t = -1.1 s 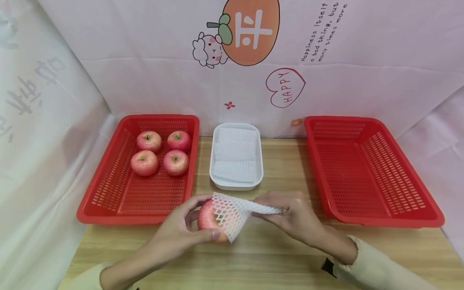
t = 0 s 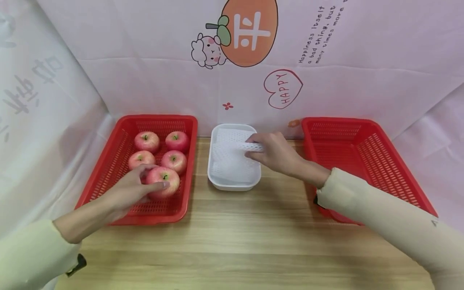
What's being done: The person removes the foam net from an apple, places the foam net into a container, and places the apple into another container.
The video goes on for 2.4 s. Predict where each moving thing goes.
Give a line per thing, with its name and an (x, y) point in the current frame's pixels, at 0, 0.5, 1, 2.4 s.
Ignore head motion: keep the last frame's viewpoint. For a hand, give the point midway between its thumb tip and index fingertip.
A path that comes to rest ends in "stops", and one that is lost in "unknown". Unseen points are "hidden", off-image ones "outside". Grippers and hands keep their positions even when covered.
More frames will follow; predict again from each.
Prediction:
red apple: (162, 183) (168, 190) (168, 190) (158, 200)
white foam net: (233, 160) (229, 163) (230, 169) (232, 167)
left hand: (167, 175) (175, 183) (176, 185) (166, 194)
right hand: (250, 151) (240, 155) (240, 167) (249, 160)

